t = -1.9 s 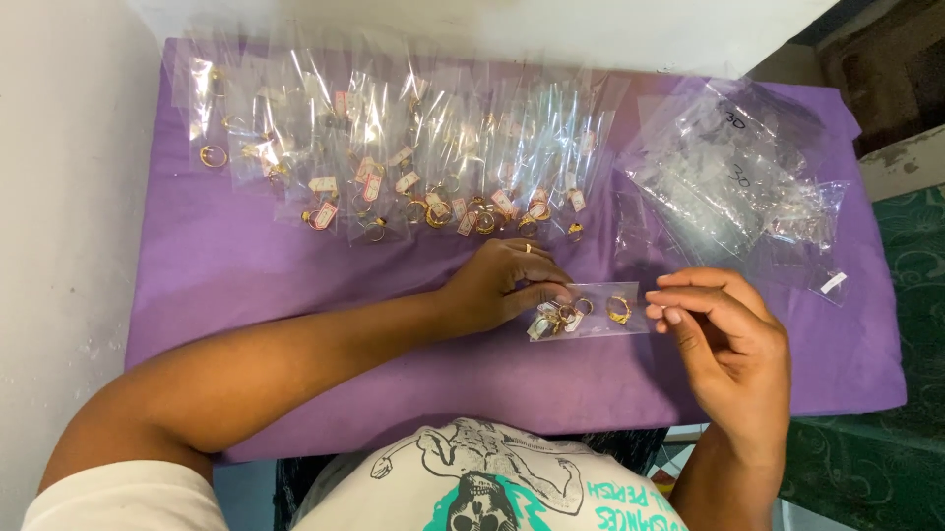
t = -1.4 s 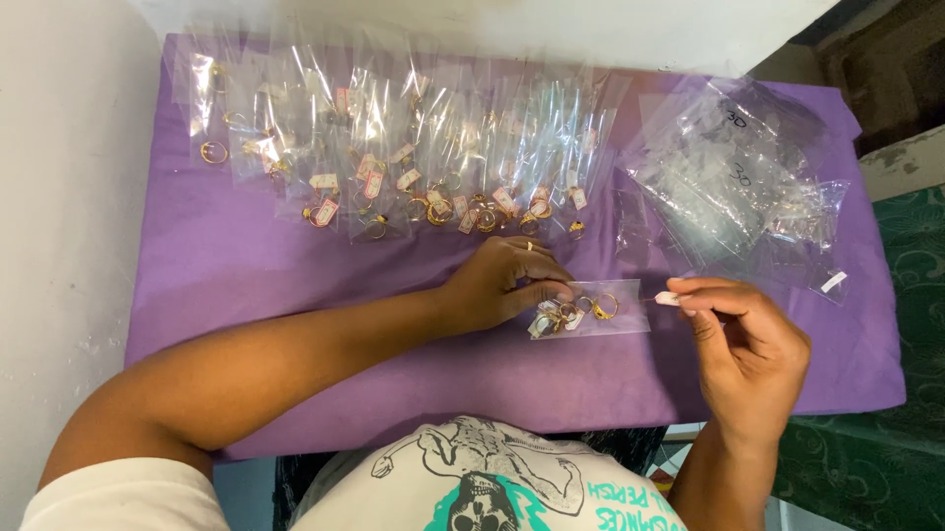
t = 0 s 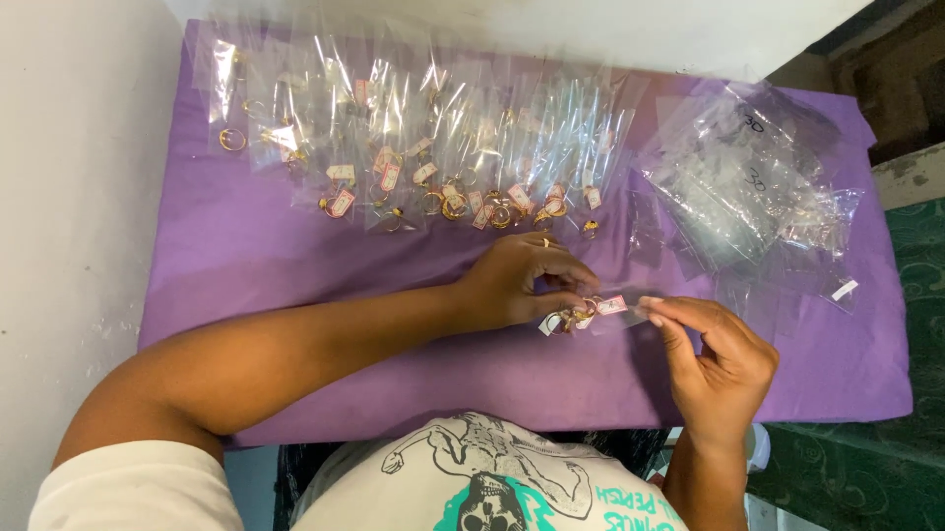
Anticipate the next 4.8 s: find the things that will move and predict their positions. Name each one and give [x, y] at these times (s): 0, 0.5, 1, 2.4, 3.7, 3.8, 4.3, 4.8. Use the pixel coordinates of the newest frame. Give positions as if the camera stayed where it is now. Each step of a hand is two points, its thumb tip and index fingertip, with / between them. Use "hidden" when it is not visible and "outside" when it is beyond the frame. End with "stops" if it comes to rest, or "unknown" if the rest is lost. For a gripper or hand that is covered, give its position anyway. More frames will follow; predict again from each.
clear plastic sleeve: [608, 308] [609, 312] [554, 161] hidden hidden hidden hidden hidden
gold ring with tag: [586, 308] [586, 318] [538, 198] hidden [546, 225] [546, 225] [546, 225] hidden
clear plastic sleeve: hidden hidden hidden [716, 323] [586, 314] [584, 317] [587, 318] [593, 305]
left hand: [587, 304]/[595, 287] [589, 317]/[588, 313] [531, 182]/[525, 183] [555, 286]/[584, 228] [589, 302]/[585, 300] [587, 300]/[585, 298] [589, 314]/[586, 308] [586, 303]/[599, 301]
right hand: [653, 308]/[652, 305] [645, 321]/[677, 278] [677, 321]/[701, 285] [748, 340]/[757, 337] [594, 338]/[605, 331] [582, 341]/[594, 337] stops

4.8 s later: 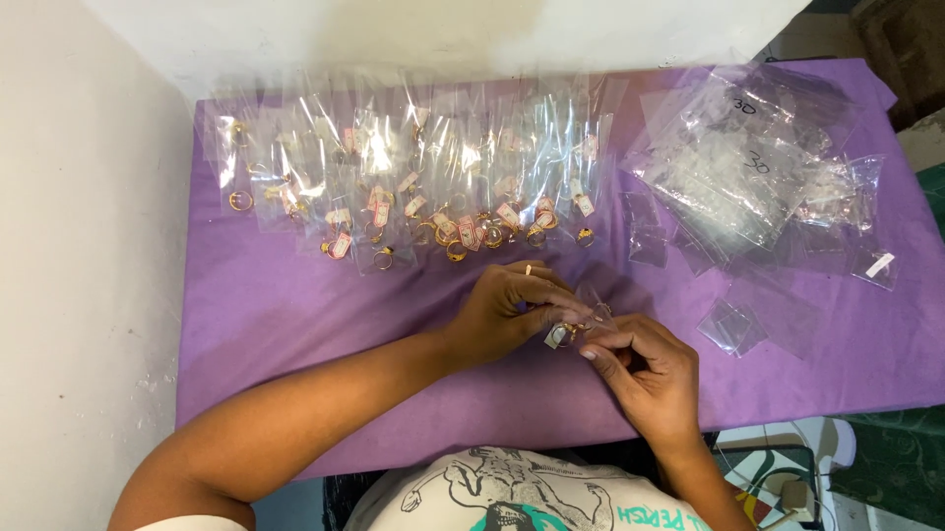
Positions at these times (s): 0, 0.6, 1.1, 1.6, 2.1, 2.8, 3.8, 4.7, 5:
clear plastic sleeve: [585, 314] [564, 319] [586, 329] [585, 331] [585, 333] [583, 333] [585, 330] [615, 302] [596, 286]
gold ring with tag: [601, 311] [599, 309] [661, 315] [657, 318] [600, 333] [590, 330] [587, 332] [581, 310] [569, 300]
left hand: [574, 314]/[590, 310] [549, 285]/[586, 263] [526, 314]/[600, 275] [533, 316]/[603, 280] [531, 317]/[603, 283] [533, 314]/[601, 278] [531, 317]/[602, 275] [595, 327]/[582, 297] [564, 286]/[559, 291]
right hand: [584, 346]/[588, 348] [607, 311]/[609, 308] [662, 321]/[672, 301] [656, 327]/[670, 310] [633, 333]/[633, 306] [633, 356]/[639, 323] [626, 361]/[621, 325] [609, 313]/[605, 300] [624, 307]/[633, 273]

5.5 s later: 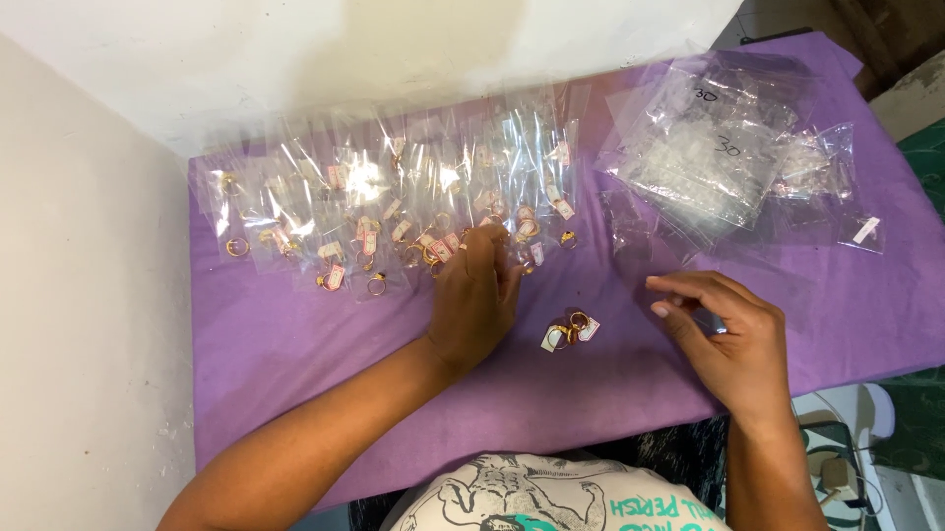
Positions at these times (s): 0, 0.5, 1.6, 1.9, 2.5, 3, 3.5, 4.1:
clear plastic sleeve: [765, 288] [765, 288] [784, 277] [787, 270] [605, 305] [563, 286] [571, 286] [590, 308]
gold ring with tag: [577, 319] [577, 319] [577, 319] [577, 319] [577, 319] [577, 319] [598, 311] [658, 290]
left hand: [512, 269]/[503, 248] [538, 292]/[568, 274] [539, 310]/[576, 302] [536, 310]/[575, 302] [581, 346]/[574, 293] [543, 284]/[549, 280] [531, 280]/[554, 258] [533, 290]/[576, 273]
right hand: [654, 304]/[652, 282] [742, 299]/[750, 283] [777, 310]/[809, 268] [822, 285]/[827, 280] [600, 331]/[617, 271] [629, 309]/[624, 276] [604, 322]/[602, 318] [661, 299]/[672, 284]

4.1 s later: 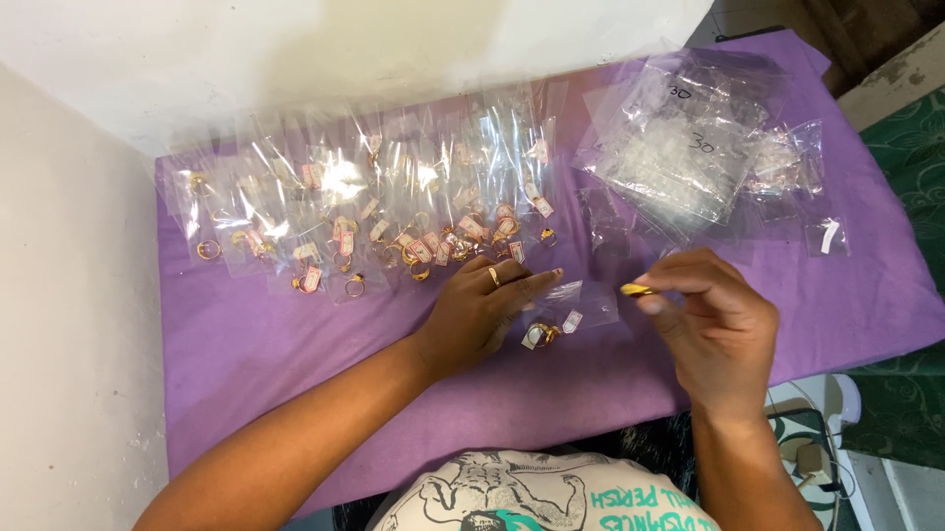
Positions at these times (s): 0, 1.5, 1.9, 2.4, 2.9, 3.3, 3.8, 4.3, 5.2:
clear plastic sleeve: [570, 308] [564, 294] [552, 235] [545, 227] stops
gold ring with tag: [636, 289] [551, 317] [552, 265] stops
clear plastic sleeve: hidden hidden hidden hidden [746, 245] [753, 260] [766, 278] [786, 280] [572, 320]
left hand: [514, 290]/[556, 273] [544, 321]/[525, 312] [534, 308]/[534, 287] [524, 301]/[541, 282] [521, 297]/[538, 281] [519, 298]/[537, 282] [518, 301]/[536, 283] [517, 301]/[538, 282] [542, 312]/[534, 309]
right hand: [639, 298]/[650, 283] [572, 288]/[572, 288] [543, 236]/[548, 226] [754, 183]/[751, 160] [722, 268]/[754, 219] [749, 279]/[747, 263] [753, 320]/[766, 291] [825, 281]/[825, 287] [627, 323]/[595, 294]

